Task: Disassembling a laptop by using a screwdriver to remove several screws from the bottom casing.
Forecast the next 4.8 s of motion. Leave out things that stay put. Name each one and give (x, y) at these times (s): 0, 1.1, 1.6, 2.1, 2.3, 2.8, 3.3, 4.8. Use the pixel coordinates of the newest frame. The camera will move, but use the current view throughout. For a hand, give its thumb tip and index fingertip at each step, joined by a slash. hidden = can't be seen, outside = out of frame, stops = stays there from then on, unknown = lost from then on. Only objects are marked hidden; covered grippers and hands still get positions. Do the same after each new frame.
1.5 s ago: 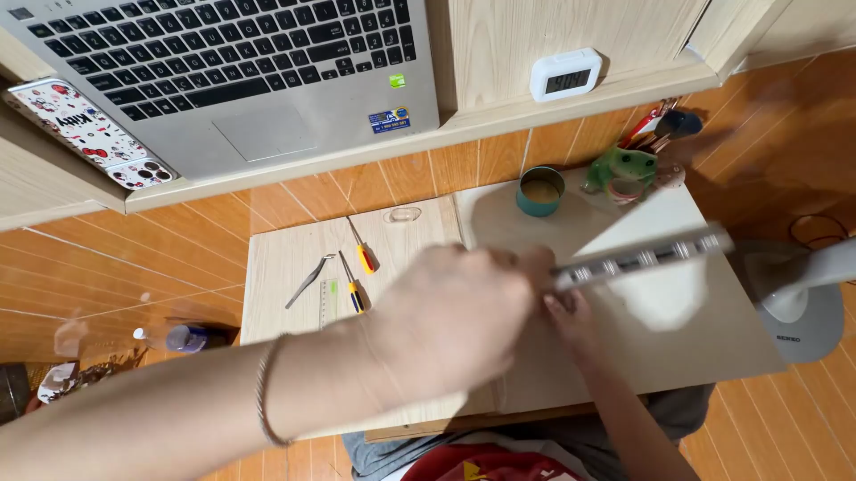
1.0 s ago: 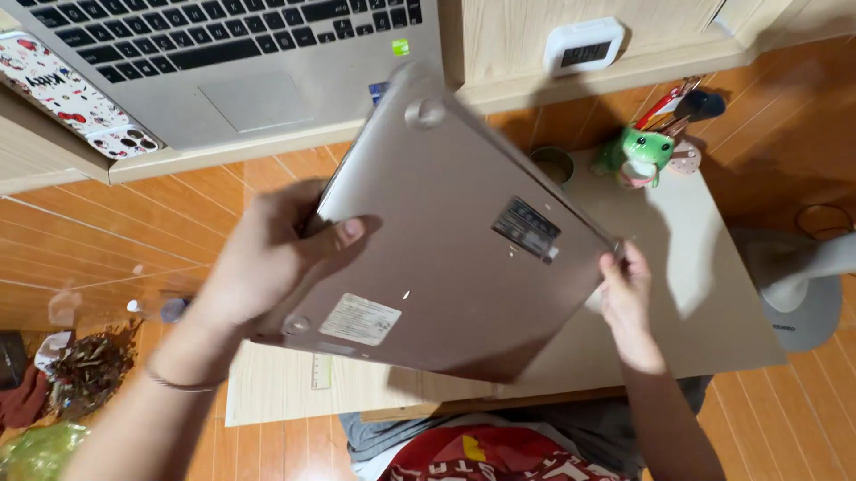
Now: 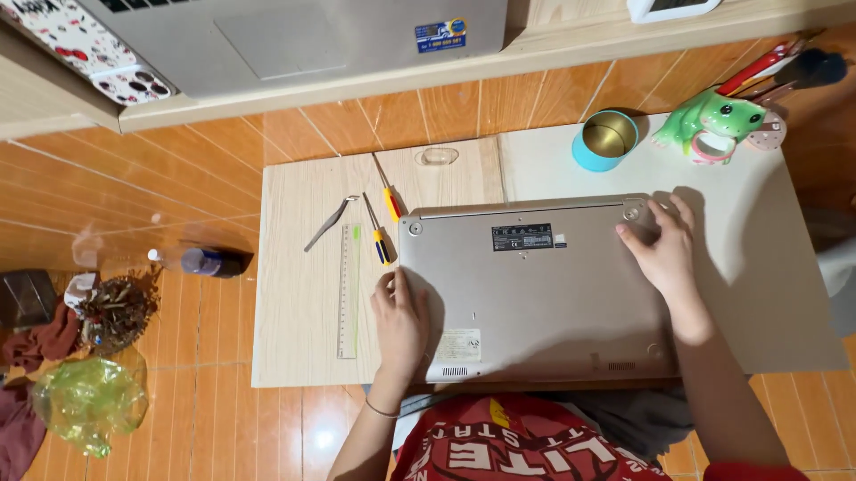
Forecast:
red and yellow screwdriver: (389, 195) (389, 195) (389, 195) (389, 195) (389, 195) (389, 195) (389, 195) (499, 385)
left hand: (422, 295)/(400, 271) (438, 292)/(423, 265) (436, 292)/(420, 264) (437, 295)/(417, 265) (436, 296)/(417, 268) (431, 295)/(413, 263) (384, 198)/(373, 201) (516, 392)/(511, 412)
right hand: (619, 231)/(651, 205) (625, 291)/(646, 248) (623, 289)/(641, 246) (627, 281)/(642, 243) (626, 270)/(642, 234) (625, 255)/(639, 225) (623, 248)/(635, 219) (618, 173)/(654, 133)

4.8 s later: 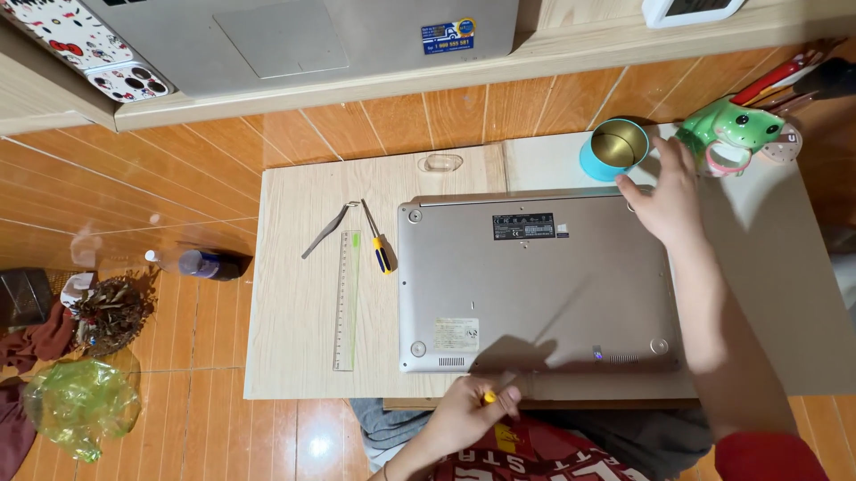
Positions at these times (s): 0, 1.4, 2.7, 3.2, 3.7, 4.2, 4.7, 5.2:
closed silver laptop: (535, 283) (537, 275) (542, 263) (543, 254) stops
red and yellow screwdriver: (496, 391) (535, 186) (508, 165) (498, 164) (465, 139) (417, 270) (403, 328) (394, 326)
round teal tin: (614, 150) (572, 170) hidden hidden hidden hidden hidden hidden
left hand: (513, 398)/(508, 419) (522, 189)/(525, 186) (523, 167)/(497, 185) (518, 160)/(492, 170) (486, 137)/(474, 157) (430, 262)/(423, 265) (413, 323)/(405, 317) (408, 320)/(409, 318)
right hand: (619, 178)/(655, 138) (587, 155)/(589, 156) (544, 196)/(553, 176) (540, 191)/(551, 167) (503, 290)/(529, 239) (509, 289)/(523, 253) (510, 286)/(513, 250) (456, 279)/(427, 260)

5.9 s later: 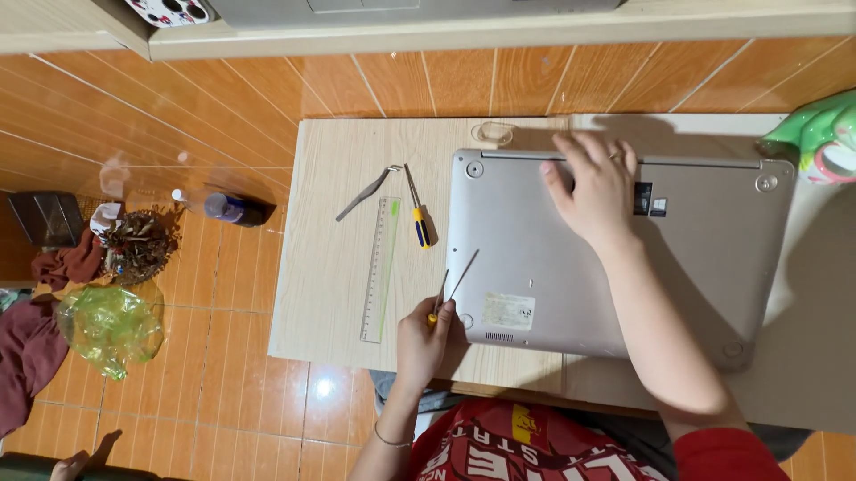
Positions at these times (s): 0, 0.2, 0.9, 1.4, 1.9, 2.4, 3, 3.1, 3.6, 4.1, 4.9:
red and yellow screwdriver: (436, 309) (438, 309) (411, 136) (420, 141) (396, 163) (399, 213) (395, 174) (395, 172) hidden hidden hidden
small clear plastic tray: (492, 132) (492, 132) (492, 132) (467, 133) (427, 156) (427, 156) (427, 156) (427, 156) hidden hidden hidden
left hand: (451, 303)/(447, 301) (453, 303)/(448, 299) (430, 134)/(422, 131) (446, 154)/(441, 128) (410, 184)/(398, 150) (398, 226)/(403, 191) (384, 188)/(403, 159) (387, 187)/(404, 157) (425, 182)/(423, 167) (440, 157)/(433, 155) (435, 156)/(430, 156)
right hand: (545, 165)/(558, 138) (542, 172)/(557, 143) (538, 177)/(554, 148) (540, 175)/(555, 145) (542, 173)/(555, 148) (536, 159)/(562, 154) (524, 166)/(559, 158) stops

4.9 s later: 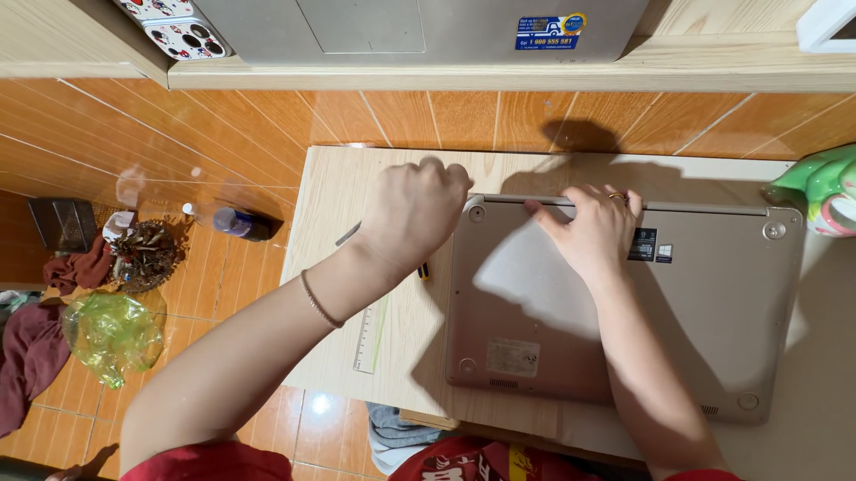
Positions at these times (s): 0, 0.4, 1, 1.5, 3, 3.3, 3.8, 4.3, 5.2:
red and yellow screwdriver: hidden hidden hidden (470, 185) hidden hidden hidden (447, 204) (376, 225)
left hand: (444, 193)/(440, 193) (452, 194)/(449, 194) (443, 201)/(451, 181) (450, 191)/(459, 186) (455, 191)/(471, 179) (448, 193)/(446, 182) (452, 198)/(465, 185) (452, 194)/(426, 202) (391, 226)/(387, 212)

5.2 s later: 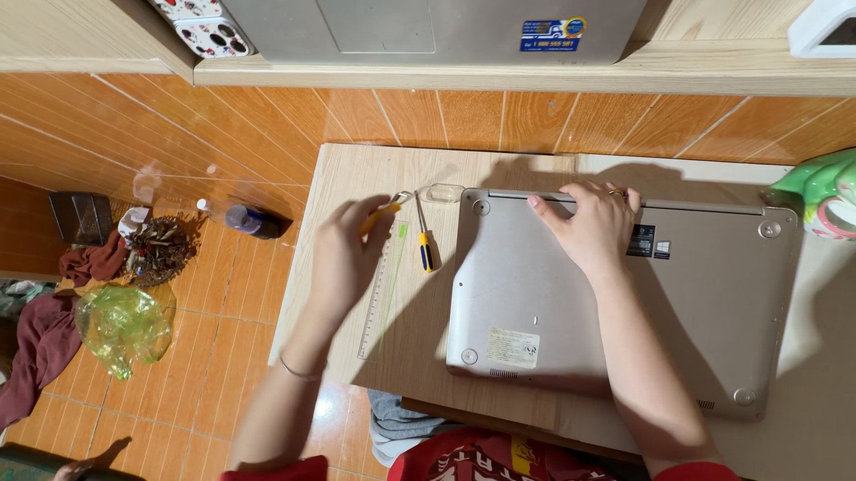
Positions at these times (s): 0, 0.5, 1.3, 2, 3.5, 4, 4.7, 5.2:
red and yellow screwdriver: (381, 214) (404, 273) (403, 286) stops
curved metal tweezers: (397, 199) (397, 199) (369, 201) (331, 228) (423, 192) (414, 191) (415, 181) (422, 186)
left hand: (396, 218)/(393, 205) (407, 291)/(397, 284) (365, 220)/(370, 199) (341, 219)/(330, 220) (453, 205)/(452, 195) (440, 202)/(448, 197) (436, 185)/(447, 188) (428, 188)/(442, 188)

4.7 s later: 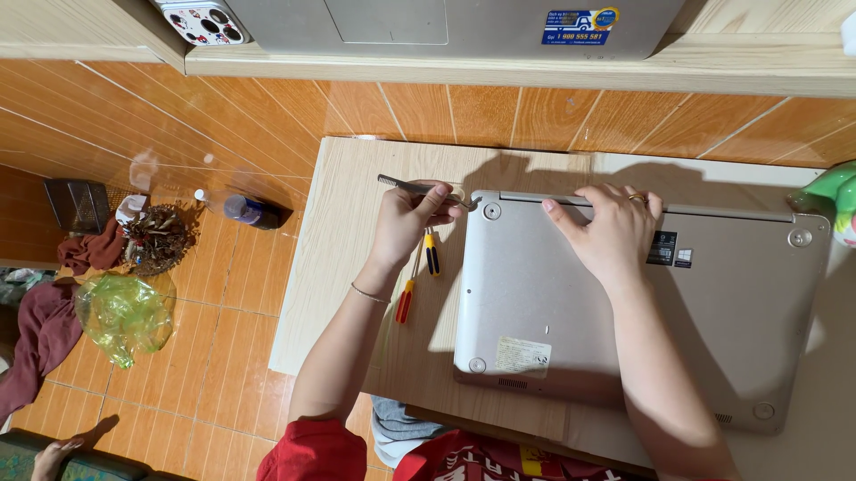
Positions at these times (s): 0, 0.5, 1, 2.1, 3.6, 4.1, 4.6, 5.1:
red and yellow screwdriver: (407, 291) (407, 291) (407, 291) (407, 291) (428, 212) (433, 205) (439, 205) hidden
curved metal tweezers: (424, 191) (430, 194) (424, 199) (359, 191) hidden hidden hidden hidden
left hand: (442, 186)/(453, 189) (432, 188)/(447, 188) (432, 193)/(447, 194) (374, 192)/(371, 214) (413, 231)/(434, 202) (424, 227)/(438, 202) (430, 223)/(439, 206) (443, 257)/(438, 214)

